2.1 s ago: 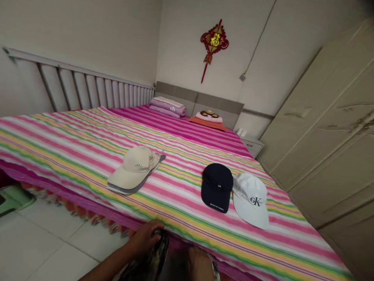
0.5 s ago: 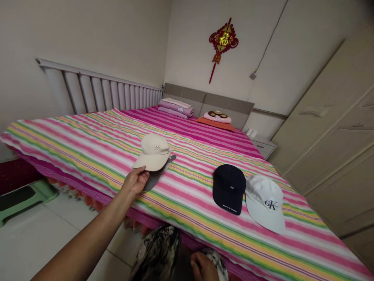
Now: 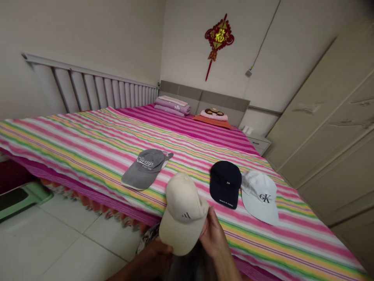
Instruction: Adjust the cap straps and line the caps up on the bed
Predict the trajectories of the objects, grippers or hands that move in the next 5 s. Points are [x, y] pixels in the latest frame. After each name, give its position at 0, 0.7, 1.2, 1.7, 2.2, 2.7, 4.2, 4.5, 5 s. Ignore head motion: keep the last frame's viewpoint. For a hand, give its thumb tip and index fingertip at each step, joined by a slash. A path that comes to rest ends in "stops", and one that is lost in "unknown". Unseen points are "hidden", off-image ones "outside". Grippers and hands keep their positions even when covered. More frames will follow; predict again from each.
beige baseball cap: [183, 212] [196, 224] [196, 237] [189, 259] [188, 262] [185, 269] [191, 270] [193, 271] [194, 274]
left hand: [173, 251]/[177, 234] [170, 205]/[182, 211] [171, 200]/[177, 196] [179, 216]/[178, 215] [192, 224]/[190, 217] [199, 223]/[200, 221] [206, 226]/[204, 225] [206, 227]/[205, 225] [210, 225]/[210, 216]
right hand: [210, 205]/[199, 202] [226, 230]/[222, 219] [237, 234]/[229, 220] [244, 254]/[235, 249] [242, 250]/[236, 250] [255, 245]/[248, 250] [213, 233]/[216, 247] [214, 230]/[216, 245] [216, 227]/[218, 240]

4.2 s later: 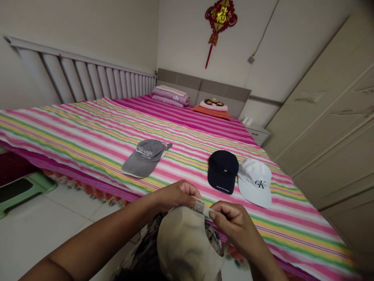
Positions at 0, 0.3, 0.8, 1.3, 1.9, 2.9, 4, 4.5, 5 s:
left hand: [202, 205]/[200, 205] [202, 206]/[201, 206] [206, 204]/[206, 198] [202, 217]/[202, 201] [202, 212]/[203, 202] [199, 210]/[199, 201] [199, 209]/[198, 201] [199, 210]/[200, 201] [196, 208]/[197, 199]
right hand: [209, 211]/[211, 223] [209, 209]/[211, 222] [211, 206]/[212, 217] [209, 206]/[210, 215] [208, 205]/[207, 212] [203, 204]/[207, 214] [205, 202]/[207, 212] [203, 204]/[205, 211] [203, 212]/[203, 206]

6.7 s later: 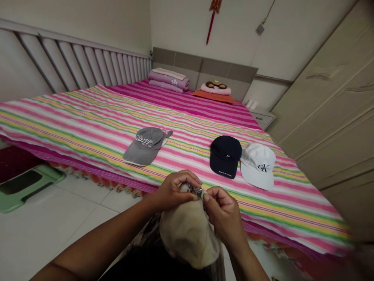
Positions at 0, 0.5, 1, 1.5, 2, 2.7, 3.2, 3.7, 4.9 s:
left hand: [200, 199]/[199, 189] [199, 198]/[200, 186] [199, 202]/[200, 190] [200, 192]/[208, 181] [201, 191]/[205, 183] [198, 197]/[203, 179] [199, 195]/[201, 178] [195, 180]/[190, 191] [201, 195]/[191, 197]
right hand: [204, 193]/[206, 200] [204, 193]/[204, 198] [203, 194]/[204, 198] [207, 189]/[208, 195] [205, 193]/[208, 190] [204, 194]/[210, 191] [203, 193]/[205, 203] [202, 192]/[203, 196] [200, 196]/[197, 192]

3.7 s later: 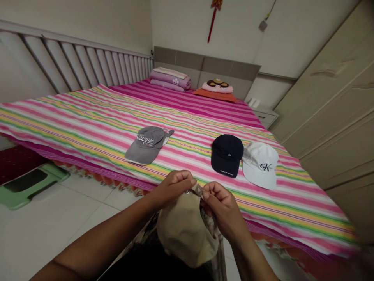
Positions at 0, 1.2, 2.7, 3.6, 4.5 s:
left hand: [196, 179]/[191, 189] [201, 193]/[191, 195] [197, 199]/[194, 199] [193, 193]/[192, 195] [193, 182]/[188, 189]
right hand: [202, 190]/[204, 194] [201, 194]/[198, 191] [199, 198]/[202, 202] [208, 192]/[202, 208] [218, 191]/[213, 199]

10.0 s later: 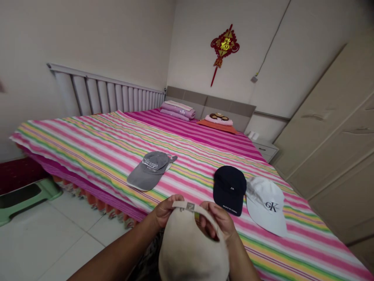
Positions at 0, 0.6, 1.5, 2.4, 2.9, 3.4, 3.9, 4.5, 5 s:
beige baseball cap: [193, 244] [191, 243] [189, 242] [186, 236] [183, 235] [181, 235] [177, 222] [196, 174] [200, 169]
left hand: [179, 205]/[183, 204] [178, 185]/[185, 201] [184, 193]/[186, 199] [158, 192]/[176, 199] [163, 187]/[176, 191] [159, 222]/[163, 219] [161, 205]/[165, 201] [187, 166]/[190, 165] [193, 160]/[195, 160]
right hand: [203, 202]/[193, 211] [198, 203]/[201, 210] [217, 211]/[206, 216] [218, 193]/[204, 197] unknown

